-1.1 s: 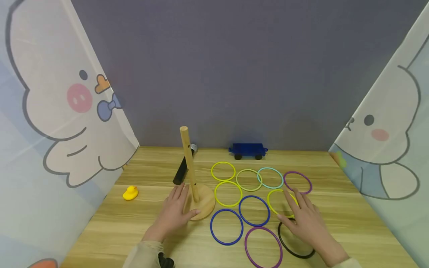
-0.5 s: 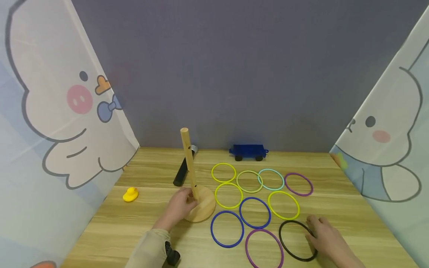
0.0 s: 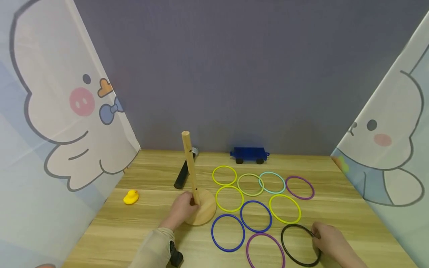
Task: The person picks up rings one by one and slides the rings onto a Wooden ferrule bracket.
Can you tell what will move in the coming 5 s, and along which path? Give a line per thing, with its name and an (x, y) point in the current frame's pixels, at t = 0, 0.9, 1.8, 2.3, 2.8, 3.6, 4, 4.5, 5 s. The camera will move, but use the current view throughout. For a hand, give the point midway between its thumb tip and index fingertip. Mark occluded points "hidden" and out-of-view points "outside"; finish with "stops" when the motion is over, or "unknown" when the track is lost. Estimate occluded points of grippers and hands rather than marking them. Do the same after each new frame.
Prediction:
black ring: (301, 245) (278, 217) (237, 172) (217, 160) (197, 146) (199, 166) (202, 181) (204, 194) (203, 204)
left hand: (195, 209) (196, 210) (197, 210) (196, 211) (196, 210) (196, 211) (197, 210) (195, 213) (187, 215)
right hand: (317, 244) (292, 212) (255, 166) (234, 152) (216, 138) (216, 161) (217, 177) (217, 189) (214, 200)

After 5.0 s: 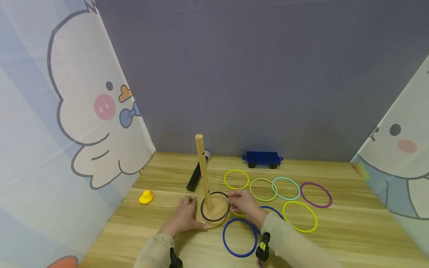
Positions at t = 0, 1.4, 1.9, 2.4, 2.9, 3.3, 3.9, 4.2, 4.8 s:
blue ring: (240, 237) (240, 237) (240, 237) (241, 235) (241, 223) (234, 214) (222, 193) (219, 181) (203, 152)
right hand: (226, 203) (243, 219) (249, 228) (250, 227) (250, 216) (245, 202) (235, 181) (233, 169) (221, 140)

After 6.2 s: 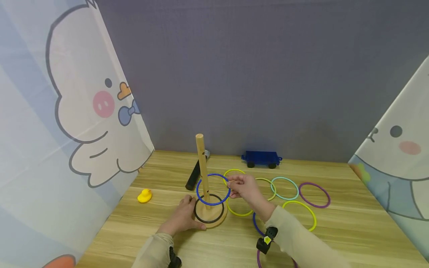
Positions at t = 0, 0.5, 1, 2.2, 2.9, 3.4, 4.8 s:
blue ring: (214, 189) (211, 204) stops
purple ring: (277, 258) hidden hidden (277, 259) (283, 263) (277, 256) (251, 195)
right hand: (227, 185) (222, 202) (221, 205) (278, 250) (299, 266) (291, 255) (269, 190)

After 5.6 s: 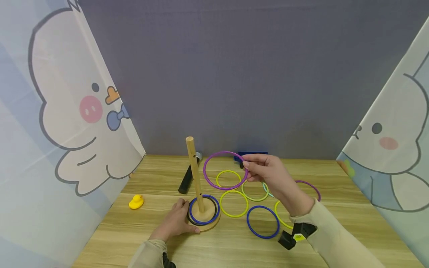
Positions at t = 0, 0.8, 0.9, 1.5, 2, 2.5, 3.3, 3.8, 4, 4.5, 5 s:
purple ring: (226, 170) (206, 152) (204, 151) (198, 153) (202, 170) (206, 187) (206, 208) stops
right hand: (243, 163) (225, 145) (223, 143) (216, 146) (218, 163) (218, 183) (216, 206) (218, 208) (226, 206) (247, 211) (282, 219)

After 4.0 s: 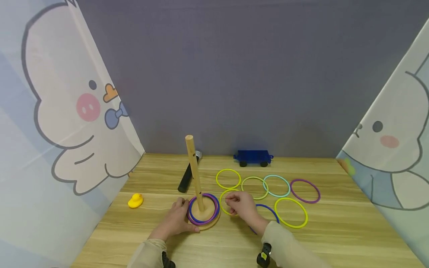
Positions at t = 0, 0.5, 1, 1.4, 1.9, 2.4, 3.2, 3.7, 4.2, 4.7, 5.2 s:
yellow ring: (292, 212) (292, 212) (292, 212) (291, 212) (289, 201) (275, 195) (253, 188) (236, 179) (224, 165) (210, 153) (200, 149)
right hand: (225, 204) (247, 210) (282, 218) (290, 230) (294, 212) (291, 199) (271, 184) (254, 172) (242, 155) (228, 143) (219, 143)

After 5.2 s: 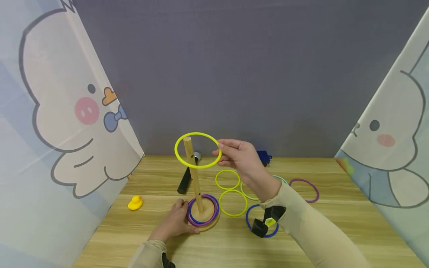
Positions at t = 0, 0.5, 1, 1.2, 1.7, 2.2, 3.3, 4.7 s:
yellow ring: (198, 150) (199, 166) (202, 195) (205, 201) (202, 207) stops
right hand: (217, 144) (215, 158) (216, 188) (217, 196) (215, 206) (228, 205) (248, 208) (251, 203)

